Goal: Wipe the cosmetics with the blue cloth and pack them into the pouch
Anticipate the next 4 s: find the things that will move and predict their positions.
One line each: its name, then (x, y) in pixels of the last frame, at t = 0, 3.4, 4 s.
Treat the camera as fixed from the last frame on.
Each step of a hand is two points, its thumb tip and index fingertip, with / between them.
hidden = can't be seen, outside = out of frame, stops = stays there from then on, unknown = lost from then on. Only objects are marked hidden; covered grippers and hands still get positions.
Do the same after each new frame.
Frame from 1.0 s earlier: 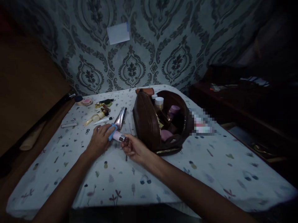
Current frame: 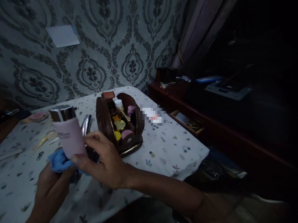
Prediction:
blue cloth: (61, 161) (115, 152) (114, 153)
pink tube with silver cap: (69, 132) (111, 106) (110, 104)
left hand: (77, 156)/(77, 159) (109, 154)/(117, 138) (108, 152)/(120, 136)
right hand: (68, 160)/(70, 154) (109, 95)/(111, 101) (120, 93)/(120, 100)

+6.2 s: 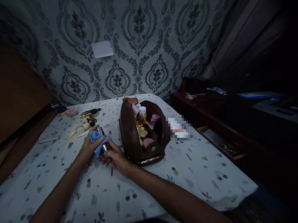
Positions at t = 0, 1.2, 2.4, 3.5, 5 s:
blue cloth: (96, 141) (84, 141) (78, 140) (82, 139) (96, 142)
metallic rose-gold tube: (102, 141) (97, 159) (90, 155) (94, 151) (99, 138)
left hand: (103, 136)/(99, 129) (90, 132)/(90, 135) (87, 134)/(88, 135) (89, 132)/(88, 131) (101, 136)/(108, 137)
right hand: (104, 154)/(99, 141) (100, 148)/(94, 157) (93, 160)/(98, 155) (99, 162)/(96, 146) (102, 151)/(105, 140)

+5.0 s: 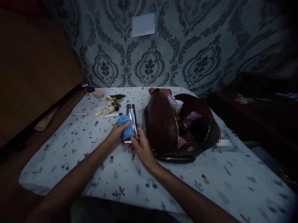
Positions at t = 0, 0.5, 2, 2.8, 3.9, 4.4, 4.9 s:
blue cloth: (125, 126) (116, 122) (107, 122) (111, 114) (113, 114) (124, 118) (116, 122)
metallic rose-gold tube: (132, 123) (127, 117) (126, 130) (127, 123) (124, 125) (127, 138) (135, 130)
left hand: (133, 122)/(136, 124) (123, 128)/(120, 124) (113, 129)/(113, 123) (116, 113)/(117, 118) (119, 110)/(119, 111) (131, 118)/(131, 118) (115, 131)/(122, 118)
right hand: (129, 136)/(131, 127) (133, 132)/(138, 120) (136, 132)/(139, 130) (133, 132)/(131, 136) (120, 146)/(127, 142) (127, 136)/(127, 136) (131, 134)/(130, 136)

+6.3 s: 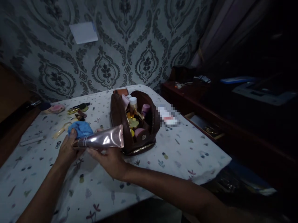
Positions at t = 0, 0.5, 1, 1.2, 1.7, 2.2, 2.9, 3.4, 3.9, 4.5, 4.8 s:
blue cloth: hidden hidden (113, 129) (120, 132) (114, 135) stops
metallic rose-gold tube: (101, 139) (113, 151) (197, 130) (182, 110) (145, 98) (127, 103) (126, 109) (129, 105) hidden hidden hidden
right hand: (86, 150)/(88, 139) (97, 163)/(97, 145) (159, 135)/(155, 124) (156, 120)/(155, 112) (137, 114)/(136, 105) (127, 119)/(123, 110) (127, 117)/(126, 114) (123, 108)/(125, 102) (126, 106)/(122, 101) (125, 91)/(124, 87) (143, 146)/(140, 145)

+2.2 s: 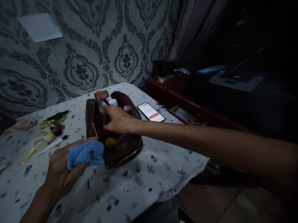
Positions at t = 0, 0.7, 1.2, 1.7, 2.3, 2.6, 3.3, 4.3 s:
blue cloth: (86, 154) (88, 153) (88, 153) (89, 153) (88, 153) (87, 154) (81, 156) (55, 147)
metallic rose-gold tube: (102, 108) (104, 115) (105, 111) hidden hidden hidden hidden hidden
left hand: (87, 154)/(98, 148) (87, 155)/(98, 143) (89, 156)/(100, 141) (89, 156)/(99, 147) (88, 156)/(99, 146) (87, 157)/(99, 141) (81, 155)/(96, 149) (54, 150)/(52, 143)
right hand: (104, 128)/(100, 118) (106, 124)/(106, 120) (97, 116)/(100, 107) (103, 112)/(98, 106) (93, 97)/(94, 91) (119, 163)/(117, 161) (121, 177)/(118, 181) (64, 189)/(64, 194)

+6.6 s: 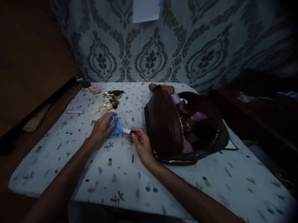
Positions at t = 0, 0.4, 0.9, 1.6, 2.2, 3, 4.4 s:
blue cloth: (115, 126) (124, 135) (119, 133) (123, 141) (114, 134) (112, 136) (105, 131)
slim white tube with black cap: (125, 131) (126, 133) (129, 137) (138, 135) (129, 152) (123, 145) (122, 142)
left hand: (116, 120)/(118, 116) (129, 139)/(130, 133) (119, 137)/(124, 130) (128, 143)/(125, 144) (118, 134)/(122, 118) (120, 133)/(117, 134) (111, 128)/(112, 126)
right hand: (130, 132)/(130, 131) (132, 134)/(130, 132) (137, 130)/(135, 133) (131, 134)/(127, 133) (123, 142)/(126, 145) (124, 142)/(128, 150) (124, 143)/(125, 140)

